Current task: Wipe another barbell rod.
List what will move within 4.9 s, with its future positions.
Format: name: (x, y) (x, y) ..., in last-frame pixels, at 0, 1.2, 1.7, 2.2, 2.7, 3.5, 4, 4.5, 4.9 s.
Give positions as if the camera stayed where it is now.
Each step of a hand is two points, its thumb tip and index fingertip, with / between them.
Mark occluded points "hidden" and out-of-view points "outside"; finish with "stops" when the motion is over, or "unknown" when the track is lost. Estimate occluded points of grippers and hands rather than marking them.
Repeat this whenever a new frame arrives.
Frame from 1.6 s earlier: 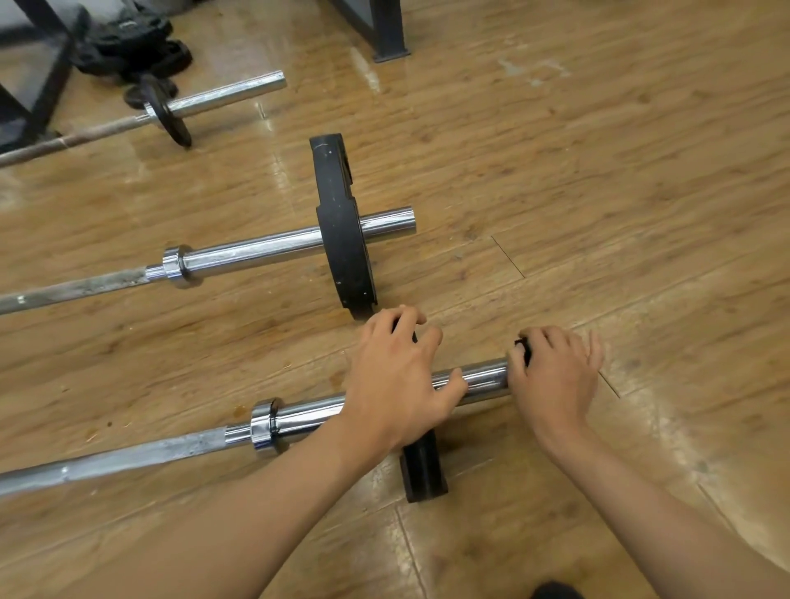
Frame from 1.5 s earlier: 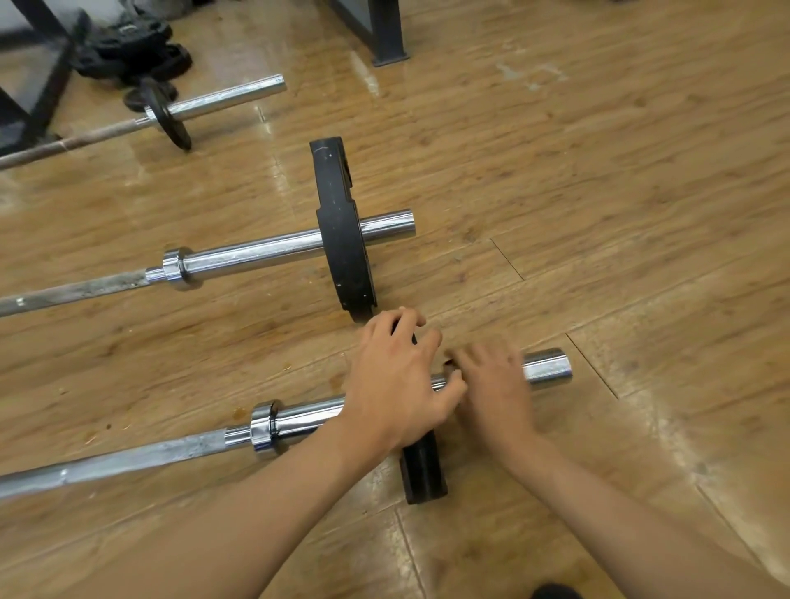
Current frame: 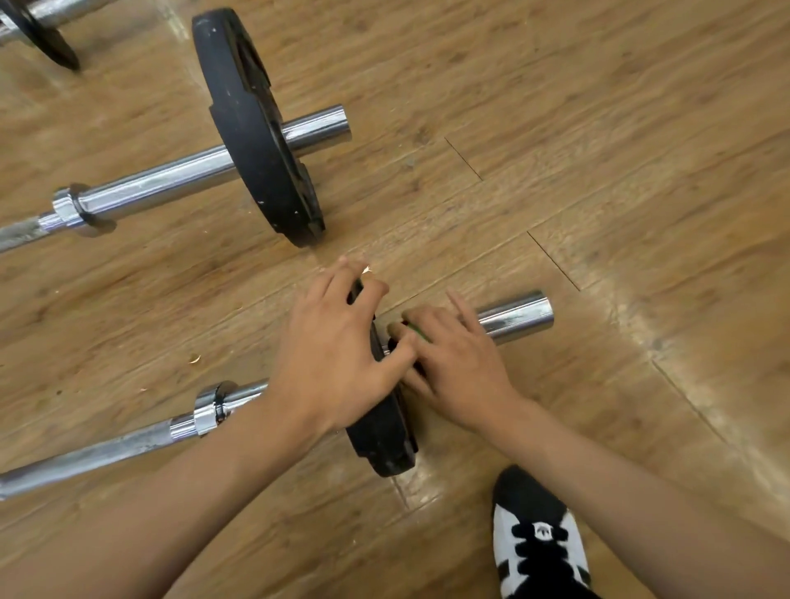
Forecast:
green and black sponge: (416, 337) (503, 269) (481, 276) (437, 288) (201, 357) (282, 334) (280, 327) (236, 339) (265, 327)
chrome barbell with small black plate: (212, 410) (219, 343) (217, 331) (222, 362) (196, 375) (223, 363) (227, 360) stops
left hand: (410, 334)/(379, 296) (406, 303)/(386, 262) (418, 307)/(393, 267) (270, 371)/(287, 276) (155, 389)/(157, 322) (176, 380)/(166, 339) (176, 373)/(160, 343) stops
right hand: (407, 350)/(407, 328) (490, 282)/(488, 253) (458, 266)/(468, 259) (392, 276)/(427, 262) (162, 353)/(210, 335) (265, 328)/(281, 310) (262, 323)/(284, 305) (221, 342)/(236, 324) (255, 341)/(264, 310)

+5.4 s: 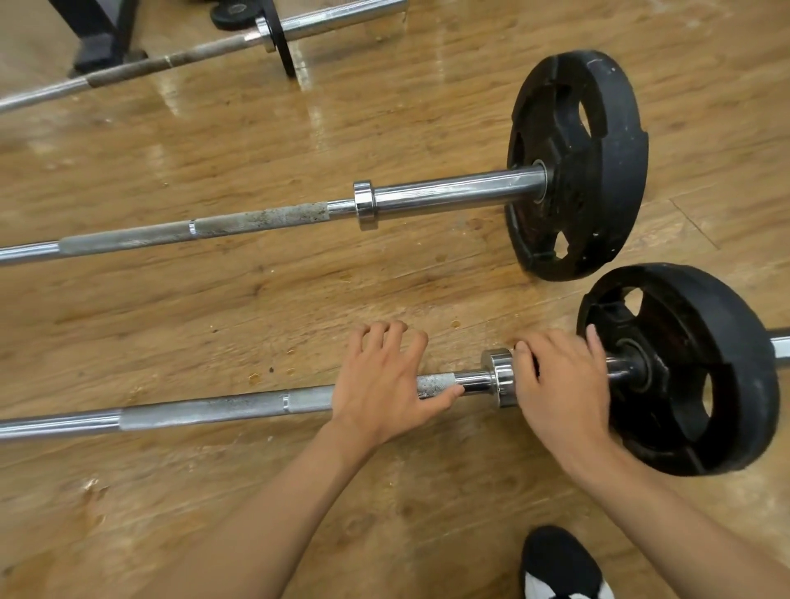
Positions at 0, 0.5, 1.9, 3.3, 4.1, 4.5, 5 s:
green and black sponge: (537, 364) (537, 361) (536, 369) (602, 447) (549, 379) (586, 354) (557, 346)
chrome barbell with small black plate: (499, 377) (502, 374) (502, 377) (519, 475) (500, 391) (494, 371) (495, 360)
left hand: (458, 381)/(412, 348) (458, 378)/(411, 349) (457, 381)/(408, 362) (451, 457)/(427, 420) (451, 386)/(416, 358) (447, 363)/(410, 343) (447, 351)/(411, 330)
right hand: (530, 342)/(523, 340) (536, 354)/(527, 344) (538, 373)/(531, 353) (586, 442)/(583, 414) (543, 393)/(541, 352) (576, 361)/(580, 327) (551, 343)/(557, 315)

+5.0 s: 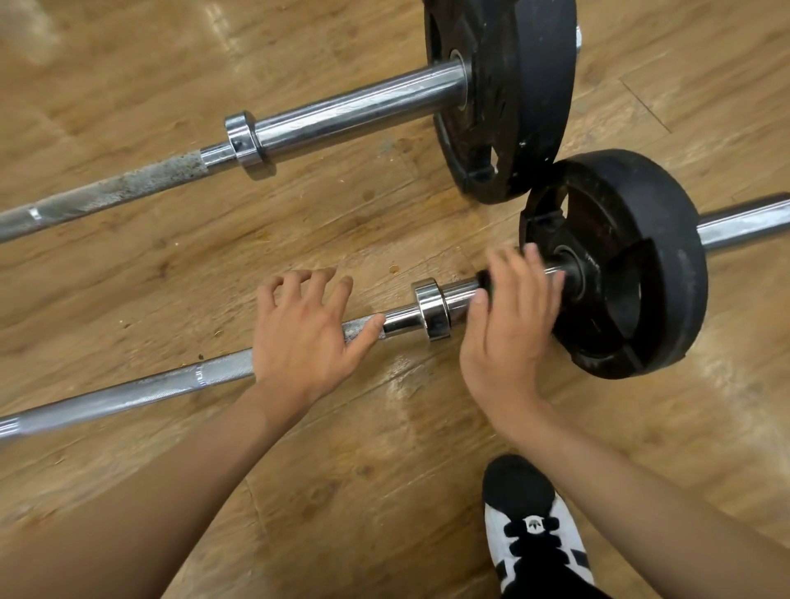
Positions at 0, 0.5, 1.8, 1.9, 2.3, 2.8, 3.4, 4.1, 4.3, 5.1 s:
green and black sponge: (491, 287) (471, 310) (529, 426) (567, 405) (574, 386) (551, 338) (474, 319) (546, 295) (500, 309) (431, 370)
chrome barbell with small black plate: (432, 309) (434, 327) (471, 445) (472, 446) (461, 410) (449, 365) (439, 335) (437, 323) (438, 324) (412, 376)
left hand: (376, 310)/(338, 290) (378, 331)/(342, 310) (415, 461)/(379, 415) (415, 461)/(379, 415) (402, 426)/(369, 386) (399, 394)/(375, 341) (390, 379)/(376, 321) (390, 366)/(368, 309) (392, 368)/(368, 312) (385, 402)/(376, 332)
right hand: (483, 285)/(490, 249) (445, 308)/(442, 291) (526, 430)/(512, 395) (568, 412)/(558, 376) (560, 397)/(576, 347) (534, 352)/(539, 306) (462, 338)/(455, 292) (535, 321)/(537, 284) (493, 311)/(496, 266) (428, 382)/(417, 341)

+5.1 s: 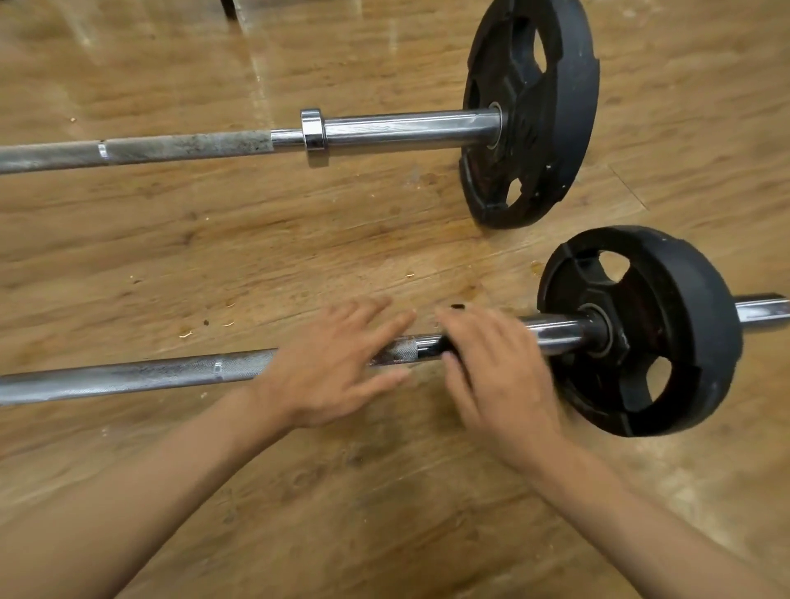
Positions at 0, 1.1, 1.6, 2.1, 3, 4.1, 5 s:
green and black sponge: (457, 333) (455, 352) (457, 380) (460, 417) (479, 466) (481, 455) (457, 355)
chrome barbell with small black plate: (432, 347) (426, 377) (428, 396) (434, 449) (438, 503) (435, 465) (433, 377)
left hand: (407, 361)/(399, 307) (385, 376)/(363, 340) (388, 396)/(377, 353) (400, 460)/(383, 388) (392, 498)/(375, 432) (393, 455)/(370, 403) (390, 364)/(361, 339)
right hand: (452, 344)/(446, 307) (451, 377)/(440, 345) (454, 402)/(446, 366) (450, 412)/(449, 395) (464, 480)/(452, 447) (469, 470)/(453, 443) (450, 349)/(450, 322)

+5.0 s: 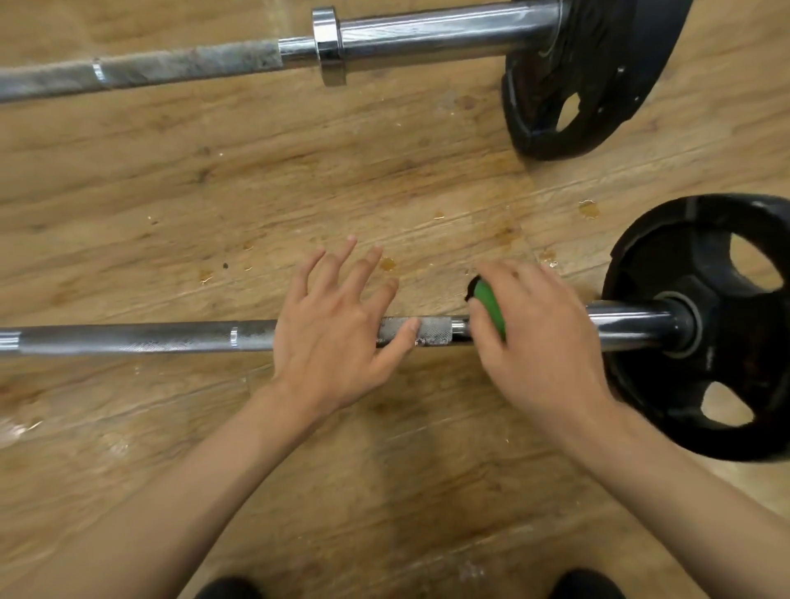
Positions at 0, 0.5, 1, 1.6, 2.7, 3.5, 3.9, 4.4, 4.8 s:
green and black sponge: (488, 305) (469, 291) (426, 285) (351, 309) hidden hidden (362, 283) (338, 341) (333, 374)
chrome barbell with small black plate: (459, 329) (442, 300) (396, 297) (450, 310) (394, 285) (387, 281) (432, 297) (425, 342) (435, 385)
left hand: (412, 313)/(382, 285) (409, 278)/(374, 247) (359, 283)/(329, 248) (304, 297)/(286, 256) (272, 270)/(270, 248) (268, 264)/(270, 244) (268, 287)/(271, 253) (261, 339)/(255, 288) (261, 386)/(259, 335)
right hand: (480, 298)/(482, 268) (464, 290)/(466, 254) (421, 292)/(423, 267) (324, 311)/(361, 275) (447, 255)/(453, 253) (408, 255)/(415, 249) (355, 281)/(358, 263) (329, 330)/(337, 313) (332, 367)/(340, 360)

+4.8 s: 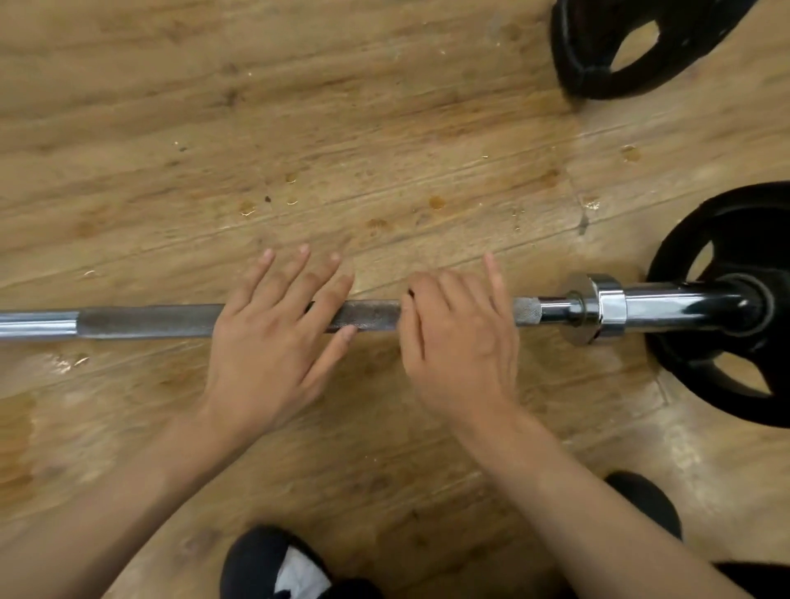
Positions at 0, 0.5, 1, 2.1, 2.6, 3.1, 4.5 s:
green and black sponge: (420, 301) (486, 359) (528, 401) (422, 374) (490, 328) (407, 301) hidden
chrome barbell with small black plate: (521, 311) (455, 377) (482, 414) (514, 375) (452, 343) (498, 306) (519, 252)
left hand: (349, 313)/(335, 266) (348, 395)/(341, 330) (329, 419)/(334, 345) (332, 371)/(324, 305) (329, 336)/(319, 273) (321, 291)/(307, 240) (328, 232)/(308, 200)
right hand: (424, 293)/(421, 290) (483, 351)/(479, 341) (523, 392)/(536, 357) (423, 356)/(422, 336) (487, 320)/(490, 300) (408, 294)/(408, 268) (439, 238)/(437, 222)

